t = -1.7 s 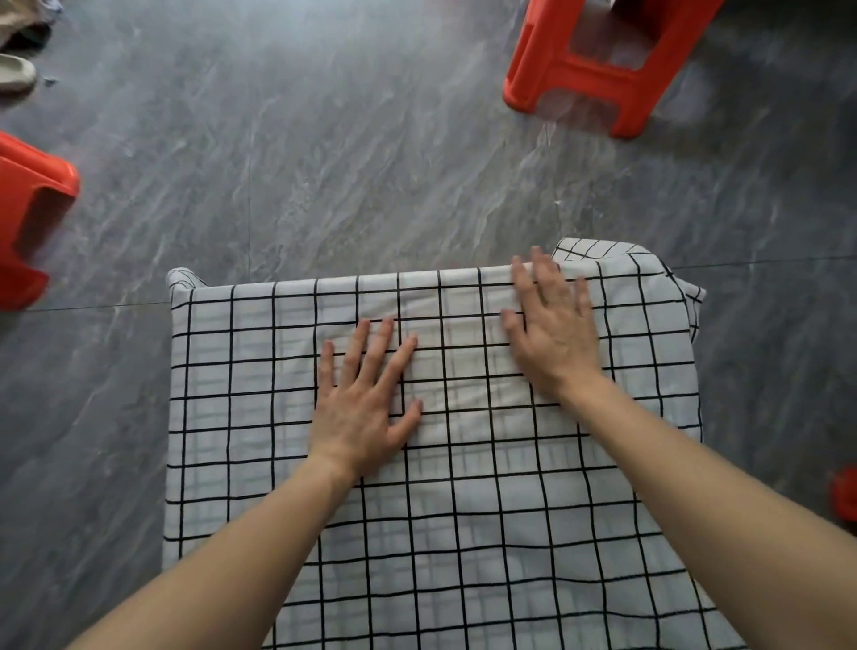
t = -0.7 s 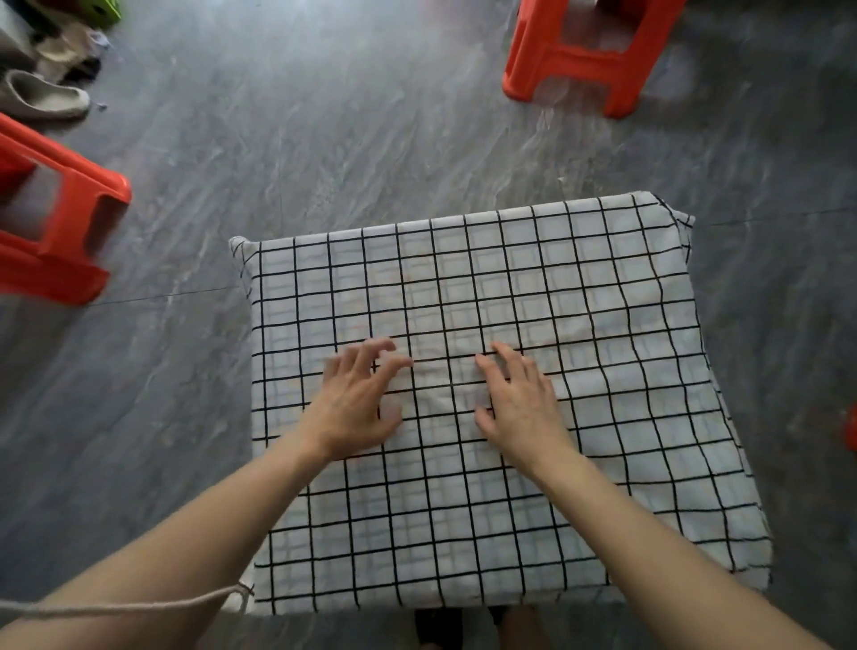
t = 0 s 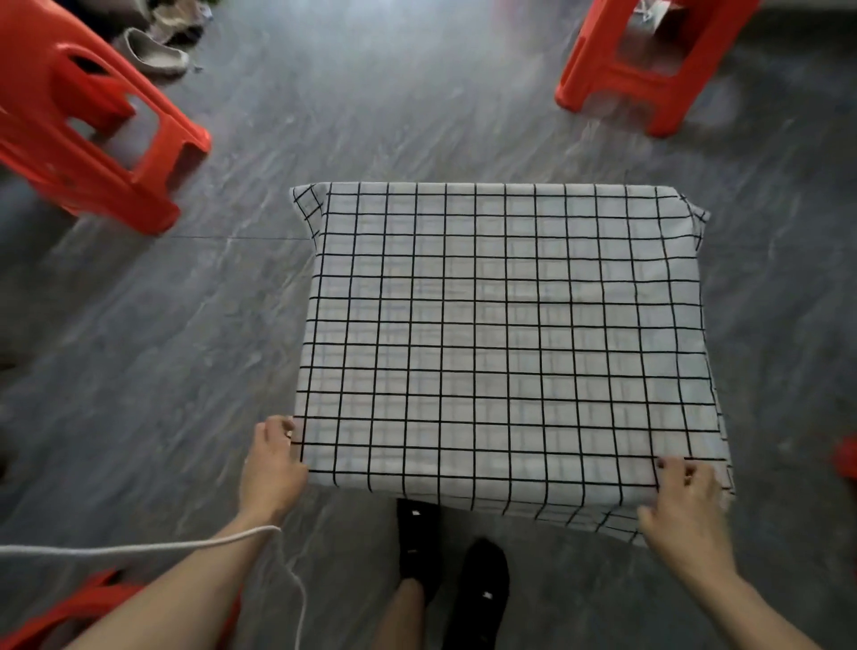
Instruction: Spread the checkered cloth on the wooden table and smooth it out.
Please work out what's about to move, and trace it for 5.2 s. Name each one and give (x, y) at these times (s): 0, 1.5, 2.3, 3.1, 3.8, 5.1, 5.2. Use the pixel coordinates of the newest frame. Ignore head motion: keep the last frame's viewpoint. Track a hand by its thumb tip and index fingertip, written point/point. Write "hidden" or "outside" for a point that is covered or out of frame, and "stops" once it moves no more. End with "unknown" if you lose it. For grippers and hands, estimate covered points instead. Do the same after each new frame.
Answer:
left hand: (295, 460)/(291, 434) (282, 514)/(269, 446) (268, 524)/(270, 208) unknown
right hand: (651, 530)/(664, 482) (679, 540)/(721, 503) (743, 528)/(802, 253) unknown

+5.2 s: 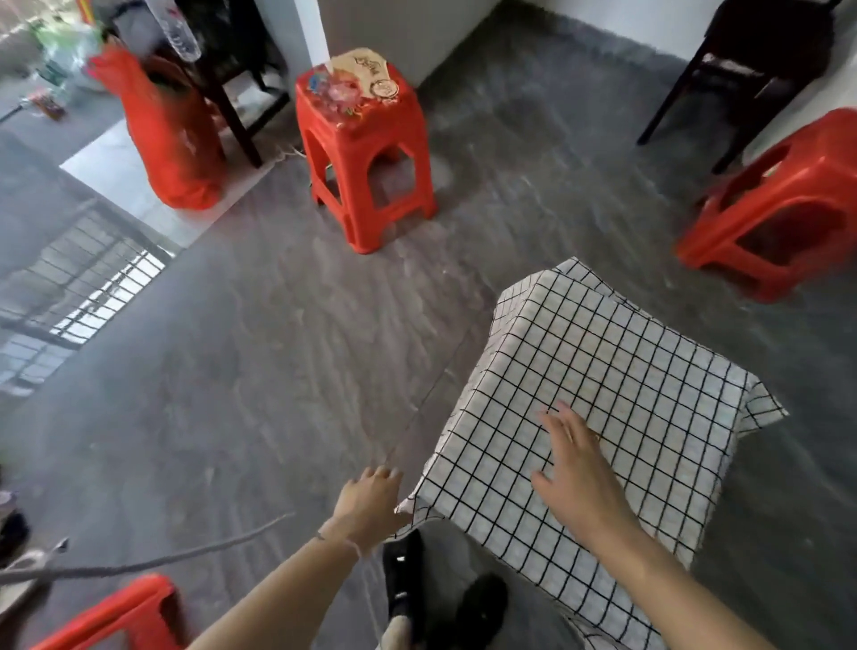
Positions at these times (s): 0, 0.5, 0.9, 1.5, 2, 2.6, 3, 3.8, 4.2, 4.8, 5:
black-and-white checkered cloth: (596, 422) (587, 429) (586, 432) (597, 437) (597, 426) (600, 395) (598, 398) (599, 414) (591, 420) (589, 435) (589, 435)
left hand: (411, 514)/(402, 470) (417, 504)/(422, 484) (411, 481)/(425, 467) (515, 375)/(531, 350) (566, 349)/(573, 295) (566, 349)/(579, 291) (569, 343)/(579, 287) (568, 347)/(579, 288) (570, 346)/(581, 287) (647, 279)/(670, 209) (746, 199)/(745, 93)
right hand: (532, 464)/(541, 406) (478, 472)/(479, 430) (479, 476)/(478, 431) (522, 409)/(522, 392) (592, 308)/(590, 295) (594, 248)/(595, 249) (574, 252)/(572, 268) (665, 324)/(674, 318) (686, 341)/(697, 347) (733, 278)/(748, 250) (818, 206)/(839, 159)

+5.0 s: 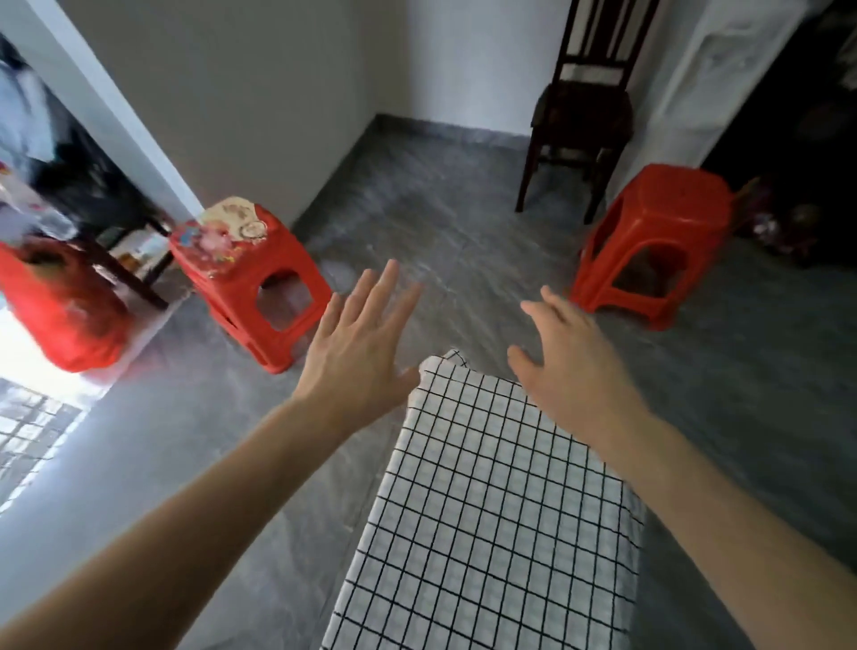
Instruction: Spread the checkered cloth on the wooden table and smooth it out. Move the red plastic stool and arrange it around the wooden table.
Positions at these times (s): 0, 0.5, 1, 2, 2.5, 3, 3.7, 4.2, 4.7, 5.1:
left hand: (436, 362)/(418, 272) outside unknown
right hand: (509, 346)/(524, 297) outside unknown

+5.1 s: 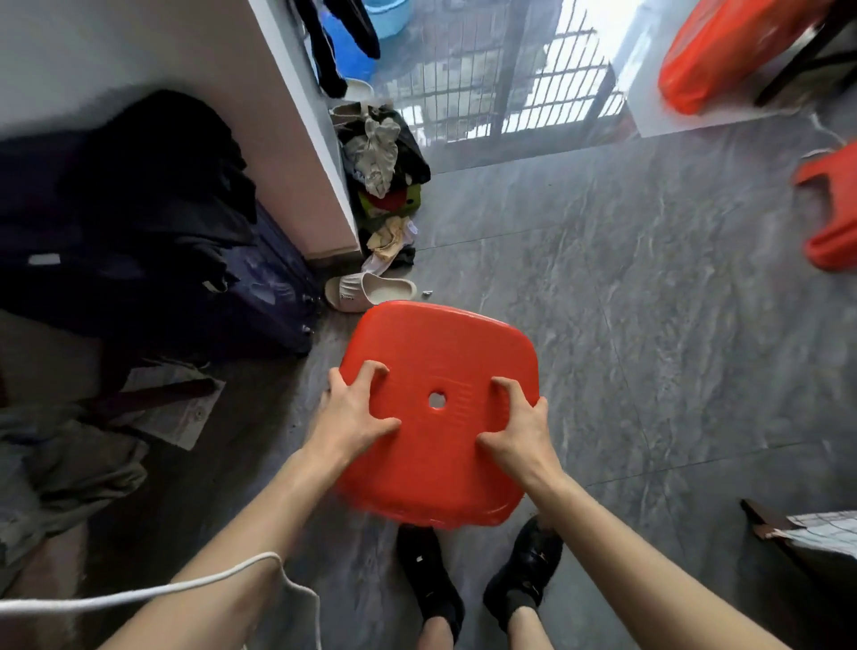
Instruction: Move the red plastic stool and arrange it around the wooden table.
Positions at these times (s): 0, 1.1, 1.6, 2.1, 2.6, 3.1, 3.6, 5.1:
plain red plastic stool: (437, 405) outside outside outside outside outside outside outside
left hand: (400, 423)/(385, 375) outside outside outside outside outside outside outside
right hand: (486, 435)/(492, 378) outside outside outside outside outside outside outside

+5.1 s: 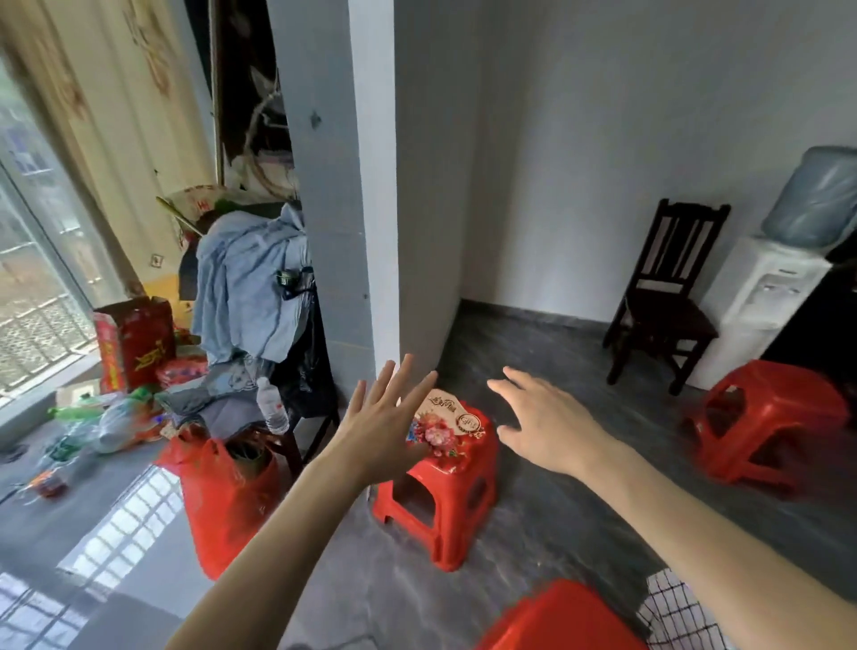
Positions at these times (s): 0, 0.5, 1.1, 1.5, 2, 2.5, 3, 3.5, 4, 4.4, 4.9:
red plastic stool with floral seat: (442, 462) (442, 462) (442, 462) (442, 462) (442, 462) (442, 462) (443, 455) (442, 454) (451, 450) (490, 428) (561, 373)
left hand: (430, 442)/(435, 368) (385, 413)/(389, 365) (421, 353)/(428, 325) (438, 362)/(449, 344) (436, 386)/(448, 374) (429, 428)/(437, 415) (425, 437)/(432, 417) (426, 436)/(430, 411) (438, 427)/(440, 404) (474, 391)/(479, 375) (543, 333)/(547, 314)
right hand: (497, 425)/(491, 373) (443, 405)/(450, 365) (469, 344)/(476, 322) (479, 355)/(488, 337) (453, 380)/(466, 368) (446, 436)/(464, 425) (443, 446)/(465, 429) (443, 447)/(465, 427) (455, 442)/(477, 425) (493, 412)/(519, 400) (569, 355)/(596, 344)

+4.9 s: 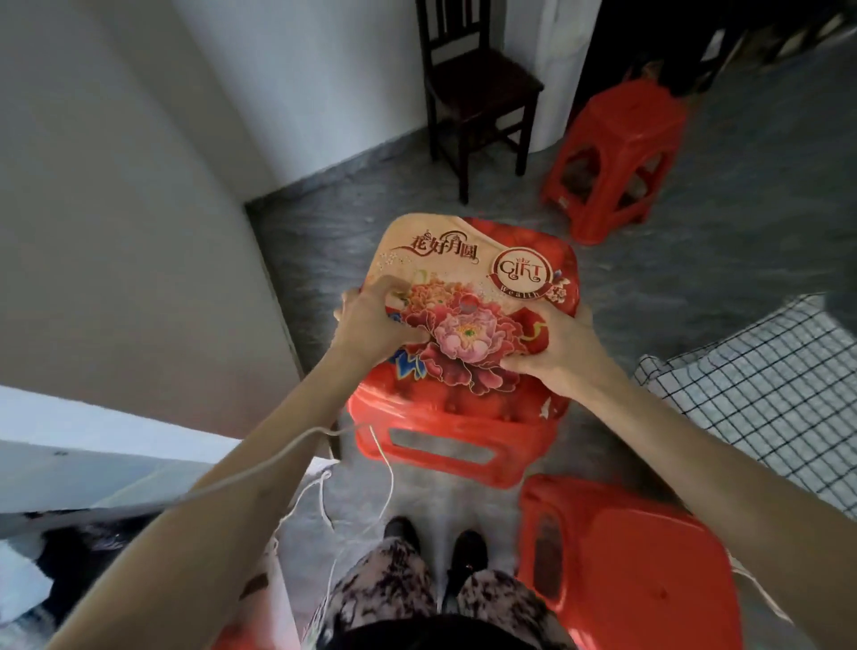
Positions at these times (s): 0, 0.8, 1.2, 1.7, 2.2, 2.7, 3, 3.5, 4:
red plastic stool with floral seat: (466, 328) (511, 245) (552, 241) (584, 274) (611, 323) (625, 316) stops
left hand: (429, 338)/(409, 287) (491, 158)/(485, 138) (548, 151)/(548, 125) (611, 184)/(615, 170) (633, 241)/(638, 232) (652, 242)/(665, 232) (659, 199)/(678, 186) (671, 78)/(690, 52) (593, 26)/outside
right hand: (500, 365)/(519, 303) (536, 201)/(567, 169) (585, 187)/(619, 165) (635, 215)/(664, 209) (642, 280)/(671, 276) (657, 276)/(690, 274) (688, 221)/(717, 208) (708, 100)/(723, 75) (643, 22)/(656, 16)

